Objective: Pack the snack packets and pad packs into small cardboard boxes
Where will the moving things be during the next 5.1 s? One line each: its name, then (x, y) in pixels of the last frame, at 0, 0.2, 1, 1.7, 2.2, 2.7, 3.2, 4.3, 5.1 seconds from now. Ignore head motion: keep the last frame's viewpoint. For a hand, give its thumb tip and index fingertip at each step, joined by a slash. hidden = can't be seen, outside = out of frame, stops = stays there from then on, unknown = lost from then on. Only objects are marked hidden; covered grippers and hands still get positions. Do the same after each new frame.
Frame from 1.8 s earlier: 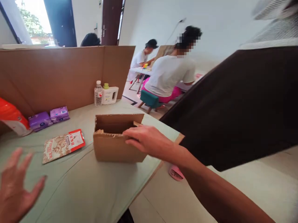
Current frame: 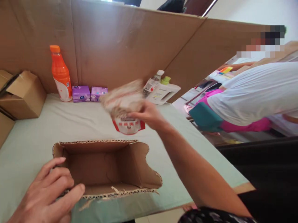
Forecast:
small cardboard box with torn flaps: hidden (104, 169) (97, 182) (105, 168) (113, 163) (107, 164) (107, 164) outside outside
beige Squirrels snack pouch with red end: (125, 107) (229, 73) (94, 153) (85, 161) (6, 134) stops
right hand: (126, 113)/(125, 108) (213, 84)/(196, 67) (106, 155)/(104, 156) (96, 165)/(94, 167) (128, 149)/(114, 142) (166, 172)/(151, 168) (146, 158)/(134, 137) unknown

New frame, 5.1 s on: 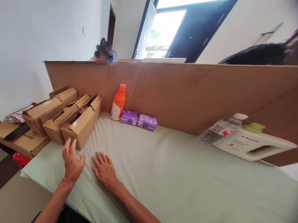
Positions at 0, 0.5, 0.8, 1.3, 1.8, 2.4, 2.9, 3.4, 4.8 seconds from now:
beige Squirrels snack pouch with red end: (82, 123) (82, 123) (82, 123) (82, 123) (81, 123) (82, 114) (72, 107) hidden (117, 127)
left hand: (82, 150)/(76, 138) (87, 138)/(89, 128) (78, 131)/(84, 126) (76, 132)/(78, 126) (68, 130)/(75, 122) (70, 129)/(75, 119) (65, 135)/(71, 133) (76, 141)/(82, 135) (84, 107)/(86, 109)
right hand: (93, 168)/(92, 157) (106, 150)/(103, 147) (92, 128)/(87, 124) (94, 131)/(87, 129) (85, 122)/(80, 122) (77, 121)/(75, 123) (81, 102)/(81, 103) unknown

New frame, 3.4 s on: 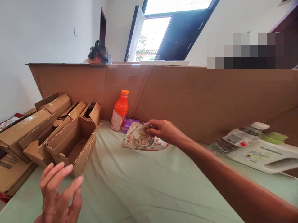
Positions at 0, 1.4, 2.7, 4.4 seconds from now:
red snack packet: hidden (91, 105) (157, 173) (157, 173)
red-edged snack packet with nut picture: hidden hidden (56, 135) (61, 112)
left hand: (69, 184)/(79, 178) (79, 120)/(81, 122) (47, 151)/(55, 145) (37, 158)/(14, 141)

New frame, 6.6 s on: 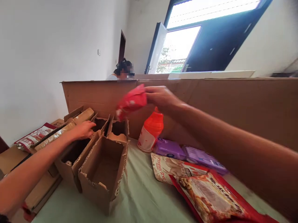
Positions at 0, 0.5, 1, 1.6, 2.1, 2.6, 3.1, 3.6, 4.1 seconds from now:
small red snack packet: (132, 102) hidden hidden hidden hidden outside hidden hidden hidden
purple pad pack: hidden (59, 142) (56, 148) (52, 147) (106, 111) (217, 170) stops
taped cardboard box: (54, 139) (55, 144) (45, 152) (46, 150) (50, 146) stops
cardboard box with long raised flap: (82, 116) (82, 116) (82, 116) (82, 116) (82, 116) (81, 117) (81, 120) stops
left hand: (93, 133)/(93, 127) (52, 152)/(56, 149) (50, 162)/(59, 157) (48, 160)/(55, 155) unknown
right hand: (135, 97)/(134, 100) (103, 125)/(100, 127) (59, 147)/(59, 145) (58, 146)/(56, 142) (116, 115)/(116, 109) (145, 128)/(142, 129) (86, 117)/(83, 118) (84, 121)/(83, 119) (84, 118)/(85, 115)

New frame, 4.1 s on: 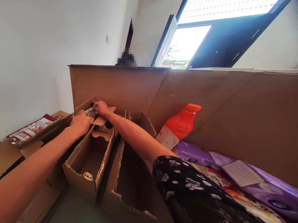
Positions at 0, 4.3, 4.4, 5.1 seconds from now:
clear and red rice cracker bag: (92, 112) outside outside hidden
right hand: (91, 110)/(92, 107) outside unknown

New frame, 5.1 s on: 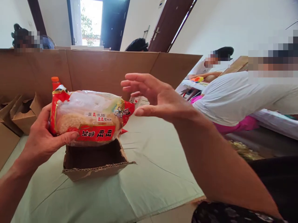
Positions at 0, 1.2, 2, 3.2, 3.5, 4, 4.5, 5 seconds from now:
small cardboard box with torn flaps: (95, 158) (106, 158) (94, 158) (93, 155) (93, 157) (93, 158) (171, 148) (175, 113)
clear and red rice cracker bag: (91, 118) (102, 152) (90, 161) hidden hidden hidden hidden hidden
left hand: (81, 132)/(66, 105) (73, 168)/(78, 171) (67, 179)/(72, 176) (74, 171)/(78, 153) (76, 183)/(83, 162) (67, 189)/(77, 172) (136, 149)/(148, 147) (165, 109)/(167, 104)
right hand: (124, 114)/(119, 86) (115, 147)/(115, 151) (104, 155)/(101, 151) (116, 163)/(106, 151) (119, 171)/(109, 156) (117, 177)/(106, 158) (190, 170)/(188, 151) (177, 117)/(183, 115)

